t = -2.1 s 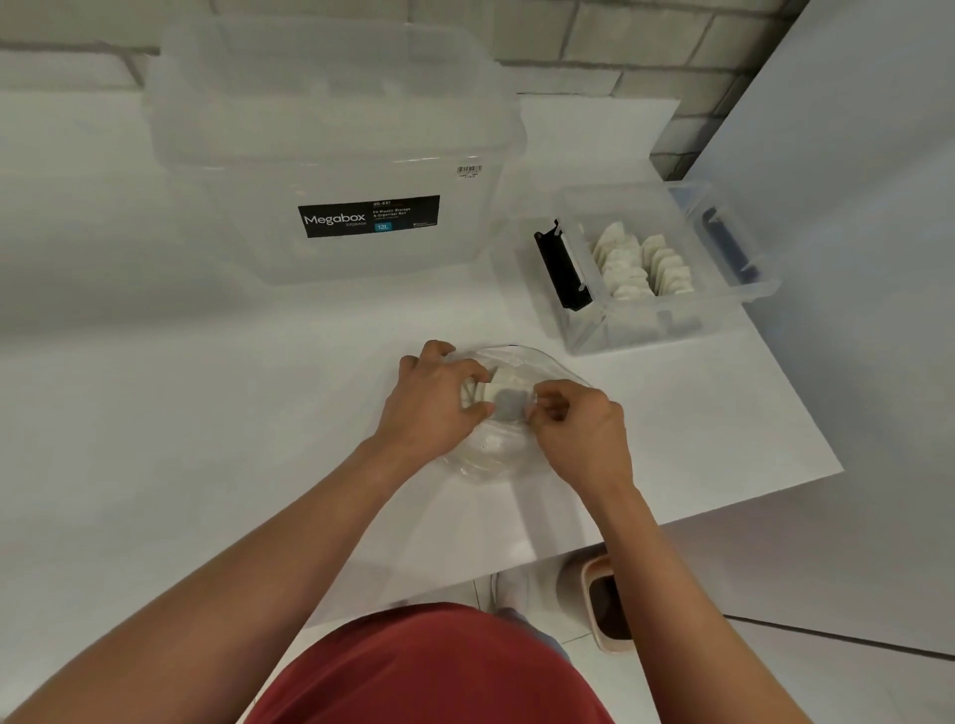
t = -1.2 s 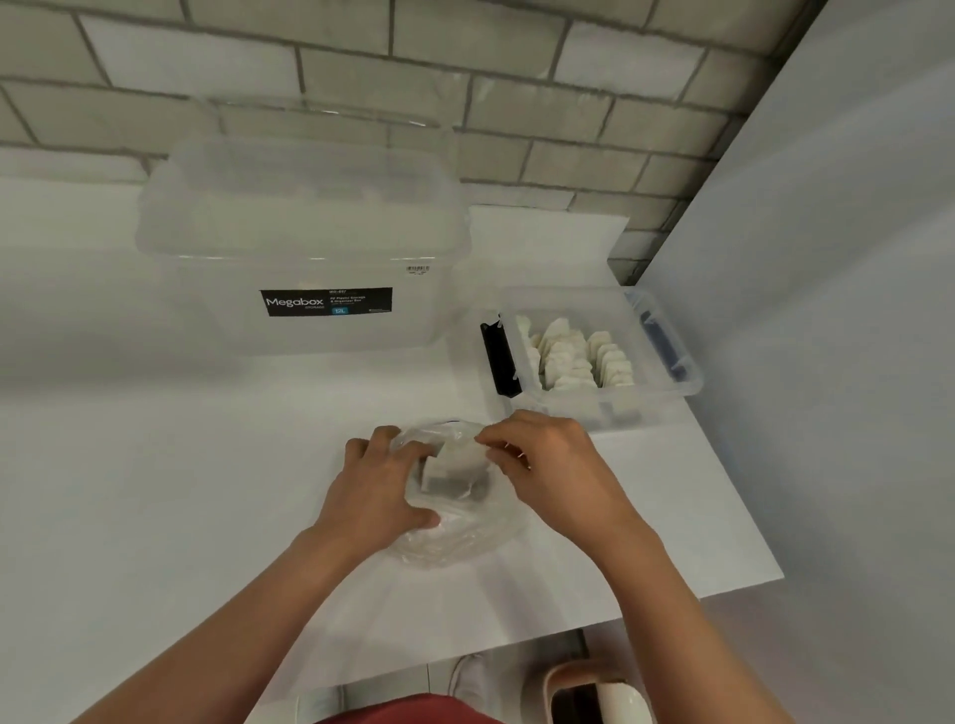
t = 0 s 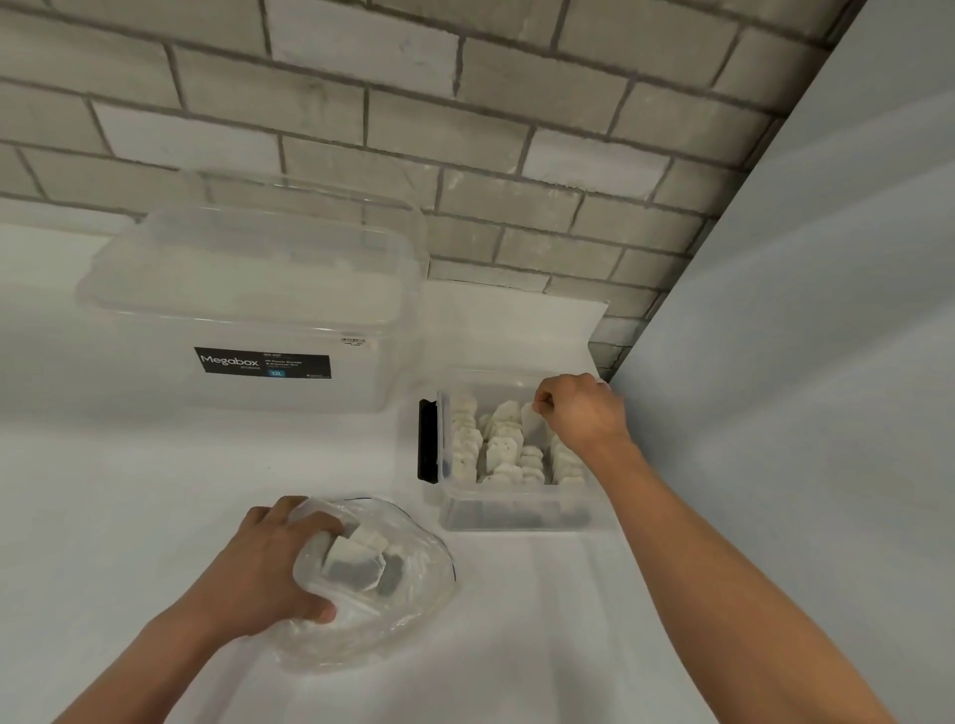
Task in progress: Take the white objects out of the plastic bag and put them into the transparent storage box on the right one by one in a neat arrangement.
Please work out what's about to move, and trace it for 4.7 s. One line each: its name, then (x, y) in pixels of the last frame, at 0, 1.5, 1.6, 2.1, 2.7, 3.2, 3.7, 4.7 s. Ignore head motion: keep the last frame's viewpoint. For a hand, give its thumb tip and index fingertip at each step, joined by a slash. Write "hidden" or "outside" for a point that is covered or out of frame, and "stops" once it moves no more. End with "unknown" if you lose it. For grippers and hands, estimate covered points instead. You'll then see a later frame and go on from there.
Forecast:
clear plastic zip bag: (366, 582) (355, 586) (357, 587) (351, 589) (356, 597) (358, 599) (388, 588) (387, 586)
white tea bag: hidden (367, 557) (363, 560) (352, 563) (359, 568) (363, 563) (566, 420) (533, 432)
left hand: (335, 621)/(352, 533) (342, 567)/(348, 545) (335, 573)/(344, 544) (340, 607)/(342, 547) (336, 602)/(339, 568) (344, 599)/(346, 551) (346, 607)/(352, 537) (343, 609)/(350, 536)
right hand: (546, 399)/(542, 404) (384, 577)/(395, 598) (381, 575)/(387, 581) (378, 560)/(343, 544) (360, 547)/(340, 543) (374, 539)/(355, 527) (579, 392)/(569, 388) (557, 403)/(561, 401)

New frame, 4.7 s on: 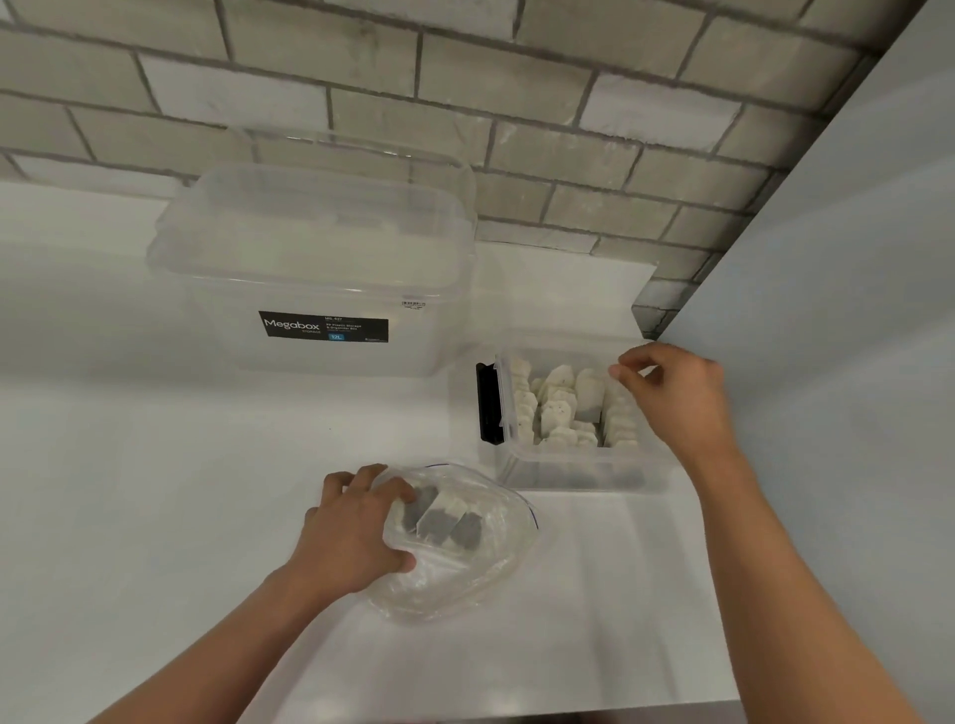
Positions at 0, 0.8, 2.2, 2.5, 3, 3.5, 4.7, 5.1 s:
clear plastic zip bag: (452, 540) (432, 542) (428, 538) (431, 536) (444, 538) (454, 541) (429, 542) (418, 544)
white tea bag: (437, 521) (438, 521) (435, 522) (440, 509) (467, 487) (613, 386) (584, 416) (584, 416)
left hand: (413, 561)/(414, 494) (410, 564)/(411, 500) (414, 563)/(409, 497) (413, 565)/(410, 499) (412, 562)/(412, 498) (414, 562)/(413, 499) (411, 569)/(400, 502) (407, 572)/(402, 475)
right hand: (619, 367)/(623, 365) (462, 514)/(456, 497) (422, 526)/(440, 522) (447, 521)/(447, 534) (491, 476)/(485, 478) (640, 368)/(626, 370) (436, 537)/(425, 532) (416, 507)/(419, 511)

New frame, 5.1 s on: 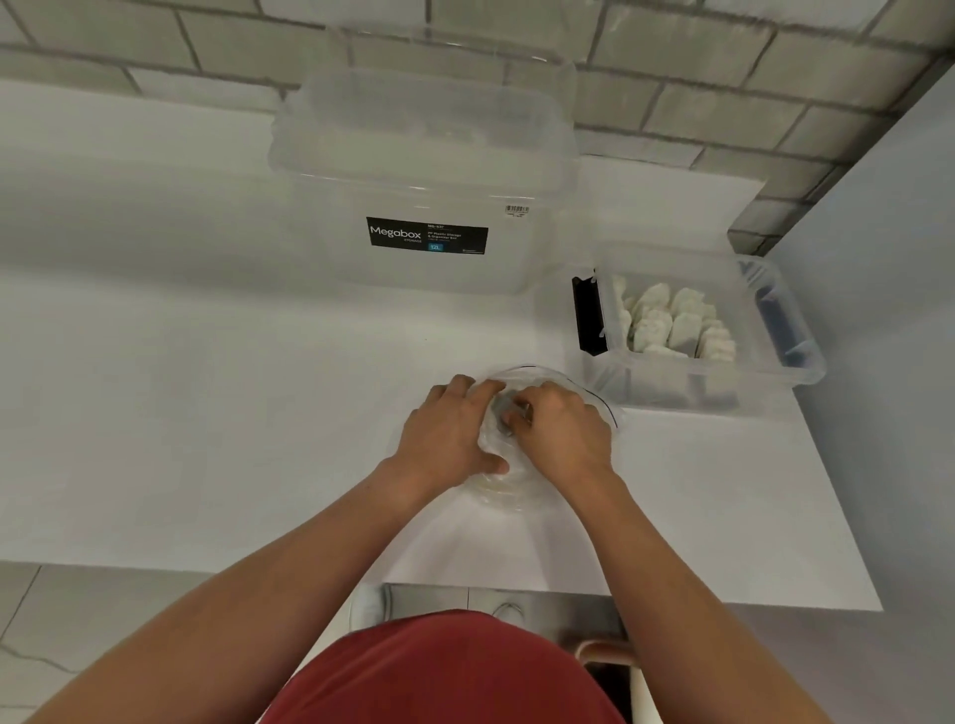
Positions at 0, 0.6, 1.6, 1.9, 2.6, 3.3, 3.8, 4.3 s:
clear plastic zip bag: (515, 445) (520, 444) (542, 441) (536, 443) (541, 441) (516, 437) (508, 438) (517, 442)
white tea bag: (510, 413) (528, 424) (660, 332) (713, 310) (690, 338) stops
white tea bag: hidden (512, 406) (512, 406) (512, 406) (512, 406) (513, 409) (511, 415) (526, 419)
right hand: (513, 411)/(514, 417) (547, 412)/(556, 417) (698, 323)/(685, 316) (738, 289)/(727, 291) (703, 314)/(708, 307) (518, 429)/(508, 432) (524, 414)/(520, 419) (536, 417)/(518, 410)

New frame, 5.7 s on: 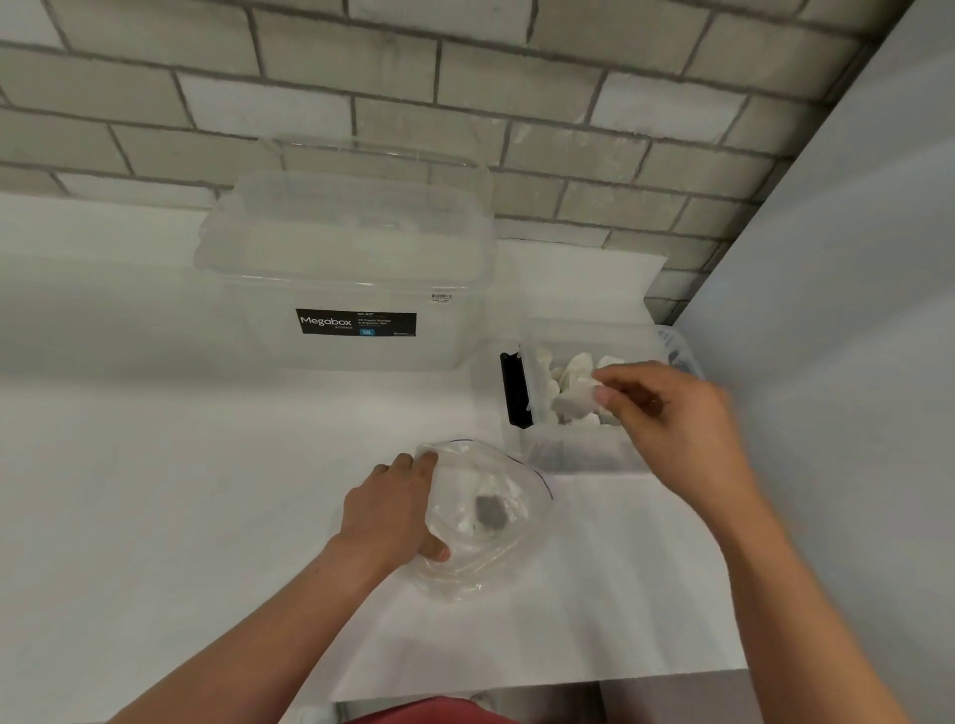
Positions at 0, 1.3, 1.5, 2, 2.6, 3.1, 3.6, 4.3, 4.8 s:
clear plastic zip bag: (480, 517) (481, 508) (474, 510) (462, 511) (458, 514) (468, 512) (481, 513) stops
white tea bag: (577, 399) (615, 399) (618, 403) (618, 403) (618, 403) (618, 403) (618, 403) hidden hidden
white tea bag: (491, 511) (491, 511) (491, 511) (469, 508) (473, 501) (482, 484) (626, 365) (627, 409) (639, 409)
left hand: (449, 551)/(431, 453) (457, 552)/(428, 450) (457, 551)/(426, 453) (454, 547)/(433, 474) (453, 548)/(431, 473) (456, 547)/(431, 473) (459, 547)/(436, 469) (459, 550)/(438, 468) (472, 525)/(453, 456)
right hand: (602, 394)/(595, 382) (628, 382)/(625, 379) (526, 466)/(518, 457) (494, 525)/(475, 535) (482, 485)/(473, 483) (495, 457)/(484, 461) (657, 353)/(648, 351) (640, 390)/(628, 390) (668, 381)/(663, 375)

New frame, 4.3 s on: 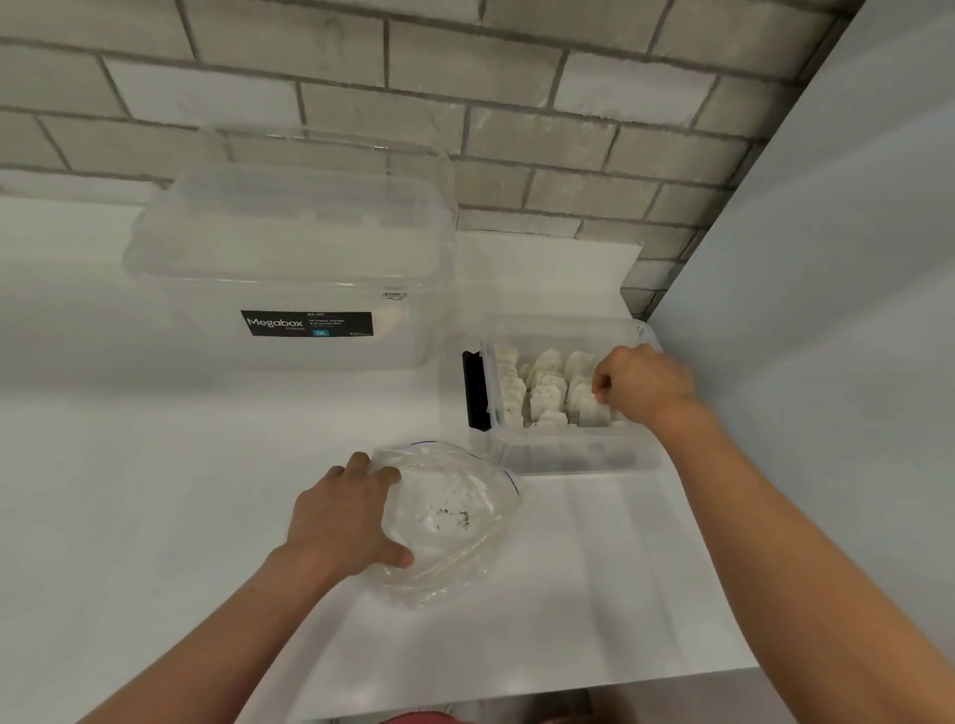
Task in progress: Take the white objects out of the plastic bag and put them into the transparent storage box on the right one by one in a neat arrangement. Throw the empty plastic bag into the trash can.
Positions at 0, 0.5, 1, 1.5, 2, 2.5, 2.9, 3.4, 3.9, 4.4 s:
clear plastic zip bag: (445, 518) (448, 518) (461, 518) (461, 518) (461, 518) (461, 518) (417, 518) (450, 555) outside outside
small clear storage box with black latches: (567, 397) (567, 397) (567, 397) (567, 339) (552, 286) (542, 292) (542, 292) (542, 292) (542, 292) hidden
left hand: (417, 560)/(399, 473) (430, 533)/(413, 460) (509, 456)/(479, 379) (515, 360)/(490, 330) (504, 281)/(486, 275) (494, 362)/(477, 338) (344, 582)/(348, 458) (429, 584)/(451, 520) outside outside
right hand: (609, 387)/(598, 387) (634, 378)/(630, 372) (644, 437)/(697, 390) (627, 367)/(662, 335) (601, 291)/(634, 272) (579, 421)/(609, 379) (428, 622)/(517, 480) (437, 576)/(478, 537) outside outside

